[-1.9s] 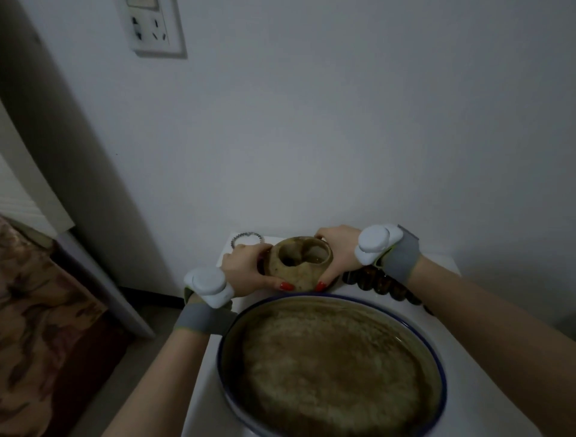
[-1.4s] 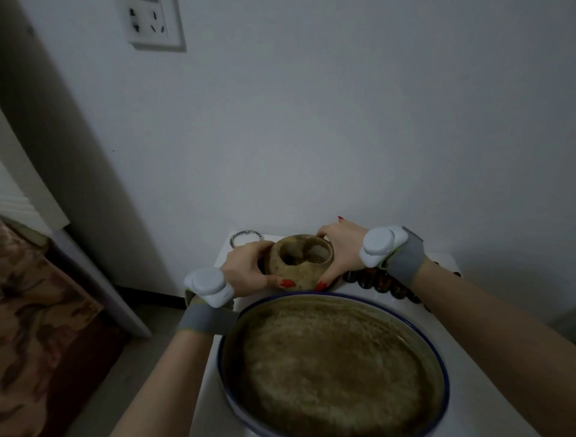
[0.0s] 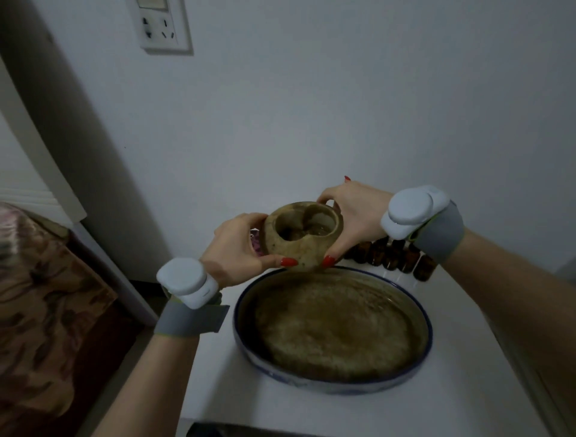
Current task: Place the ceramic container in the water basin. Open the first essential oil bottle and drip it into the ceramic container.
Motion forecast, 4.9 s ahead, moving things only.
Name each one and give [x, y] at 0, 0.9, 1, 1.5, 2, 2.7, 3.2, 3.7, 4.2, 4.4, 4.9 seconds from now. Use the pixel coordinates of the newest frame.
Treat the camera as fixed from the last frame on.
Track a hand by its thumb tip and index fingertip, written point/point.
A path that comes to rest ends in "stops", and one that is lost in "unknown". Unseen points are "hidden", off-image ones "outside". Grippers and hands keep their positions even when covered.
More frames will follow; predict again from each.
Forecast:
round tan ceramic container: [303, 235] [324, 310] [323, 310] [325, 310] stops
amber glass essential oil bottle: hidden [352, 252] [352, 252] [352, 252] [352, 252] [348, 249] [342, 238] [309, 244] [311, 253] [308, 259] [312, 265]
black dropper cap with glass pipette: hidden [355, 235] [355, 235] [355, 235] [355, 235] [349, 228] [346, 224] [330, 220] [335, 235] [330, 239] [336, 250]
left hand: [299, 260]/[284, 225] [314, 331]/[296, 284] [315, 333]/[295, 284] [315, 332]/[298, 283] [287, 276]/[278, 250] [297, 261]/[286, 235] [298, 263]/[292, 241] [322, 262]/[306, 231] [321, 263]/[312, 245] [317, 270]/[312, 251] [319, 275]/[311, 254]
right hand: [316, 257]/[316, 212] [337, 340]/[336, 281] [338, 339]/[336, 283] [337, 338]/[335, 283] [377, 238]/[375, 226] [346, 244]/[345, 232] [338, 241]/[339, 229] [307, 249]/[303, 219] [311, 260]/[314, 227] [324, 241]/[330, 225] [328, 243]/[337, 241]

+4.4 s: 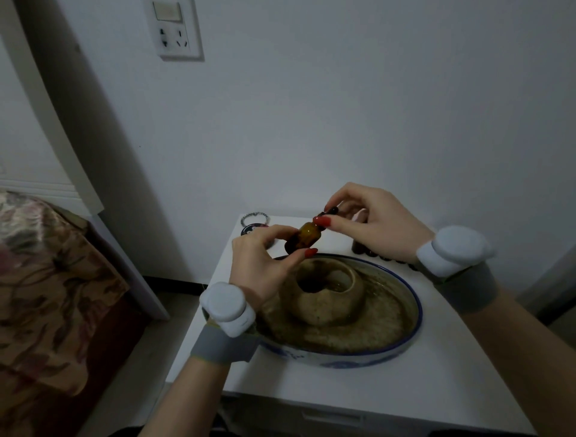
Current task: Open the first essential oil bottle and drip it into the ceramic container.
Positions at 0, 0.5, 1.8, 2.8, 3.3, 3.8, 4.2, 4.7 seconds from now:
amber glass essential oil bottle: [304, 238] [308, 244] [317, 248] [314, 240] [312, 236] [314, 235] stops
black dropper cap with glass pipette: [324, 219] [330, 230] [338, 229] [333, 217] [334, 216] [338, 217] [345, 212] [344, 216]
left hand: [312, 247]/[308, 230] [314, 252]/[307, 234] [321, 258]/[318, 241] [321, 250]/[316, 235] [324, 247]/[314, 228] [324, 244]/[314, 223] [327, 247]/[320, 231] [326, 247]/[315, 225]
right hand: [318, 218]/[324, 207] [322, 221]/[330, 222] [327, 227]/[333, 225] [332, 218]/[334, 210] [342, 213]/[335, 202] [347, 208]/[346, 201] [355, 205]/[347, 197] [353, 207]/[347, 202]

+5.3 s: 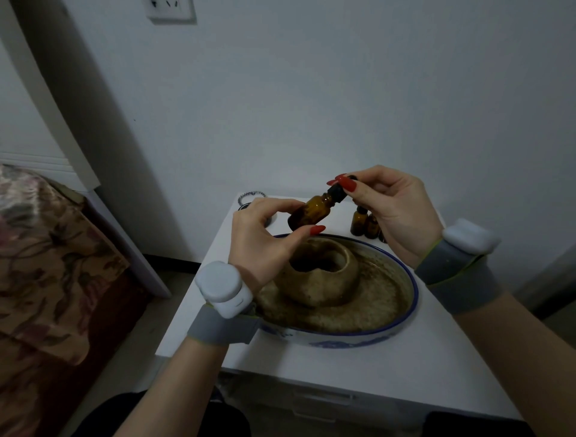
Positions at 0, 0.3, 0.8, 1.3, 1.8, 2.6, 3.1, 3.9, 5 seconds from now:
amber glass essential oil bottle: [310, 213] [310, 212] [311, 214] [308, 215] [307, 215] [299, 217] [294, 210] [296, 203] [294, 205]
black dropper cap with glass pipette: [337, 192] [338, 192] [339, 194] [337, 196] [336, 195] [366, 175] [377, 193] [374, 213] [370, 218]
left hand: [318, 224]/[308, 202] [319, 222]/[309, 200] [317, 224]/[308, 202] [316, 224]/[305, 204] [317, 224]/[306, 203] [304, 227]/[296, 206] [301, 221]/[292, 203] [302, 213]/[292, 197] [301, 215]/[292, 199]
right hand: [348, 182]/[341, 177] [349, 180]/[341, 173] [347, 185]/[343, 184] [347, 186]/[343, 186] [346, 188]/[338, 181] [374, 164]/[370, 159] [384, 182]/[380, 180] [377, 202]/[374, 200] [373, 205]/[368, 204]

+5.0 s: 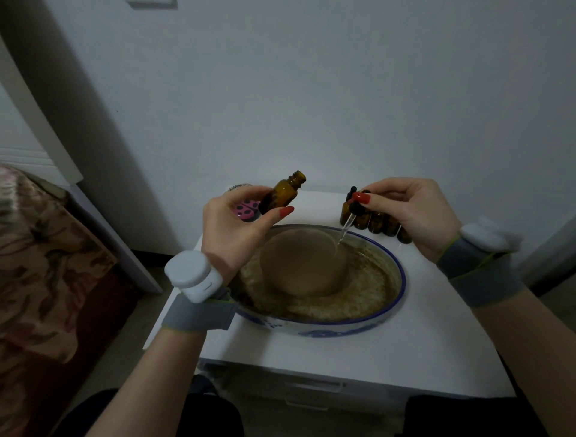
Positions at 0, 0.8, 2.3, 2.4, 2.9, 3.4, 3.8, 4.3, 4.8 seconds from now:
black dropper cap with glass pipette: [357, 206] [352, 213] [337, 220] [336, 220] [330, 219] [326, 221] stops
right hand: [359, 193]/[355, 193] [357, 200]/[351, 198] [343, 208]/[336, 204] [340, 209]/[335, 204] [336, 207]/[328, 201] [331, 209]/[325, 204] stops

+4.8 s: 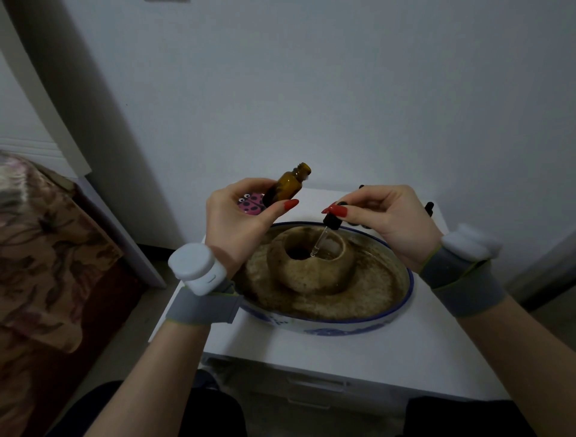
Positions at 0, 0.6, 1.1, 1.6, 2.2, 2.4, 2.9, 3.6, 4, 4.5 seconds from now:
amber glass essential oil bottle: [285, 187] [285, 186] [286, 184] [285, 186] [281, 185] [280, 184] [276, 185] [274, 184] stops
black dropper cap with glass pipette: [332, 221] [324, 223] [323, 223] [321, 224] [315, 223] [313, 223] [310, 223] [307, 224] [305, 222] [304, 218]
left hand: [292, 198]/[281, 182] [289, 197]/[280, 182] [290, 196]/[280, 181] [290, 197]/[279, 183] [286, 197]/[276, 183] [285, 196]/[275, 182] [281, 195]/[271, 181] stops
right hand: [341, 210]/[333, 205] [329, 210]/[323, 206] [330, 211]/[321, 206] [327, 212]/[319, 205] [321, 211]/[315, 205] [317, 212]/[312, 205] [313, 213]/[310, 207] [312, 212]/[307, 206] [310, 211]/[306, 205] [308, 207]/[306, 200]

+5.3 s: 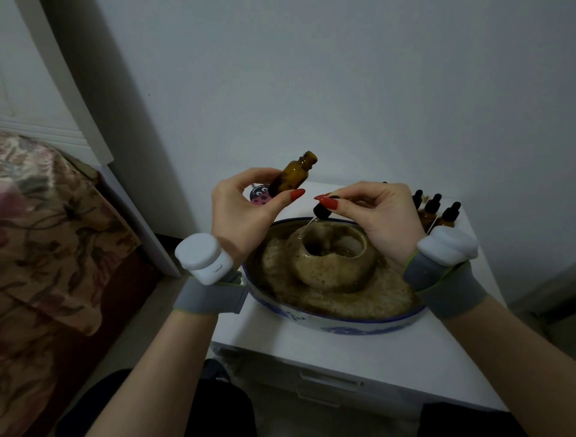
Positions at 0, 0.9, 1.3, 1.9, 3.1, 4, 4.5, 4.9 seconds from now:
amber glass essential oil bottle: [292, 176] [305, 186] [322, 200] [330, 199] [331, 201] [333, 206] [334, 210] [334, 215]
black dropper cap with glass pipette: [322, 211] [393, 154] [403, 146] [384, 162] [359, 181] [363, 189] [364, 193] [365, 200]
left hand: [297, 187]/[287, 172] [311, 200]/[303, 181] [326, 211]/[320, 194] [335, 209]/[325, 191] [341, 208]/[331, 191] [335, 216]/[331, 203] [340, 218]/[337, 208] [335, 223]/[337, 211]
right hand: [326, 199]/[325, 193] [403, 140]/[402, 138] [415, 134]/[414, 129] [394, 147]/[393, 145] [366, 167]/[366, 156] [364, 191]/[358, 178] [364, 192]/[359, 183] [360, 198]/[359, 193]

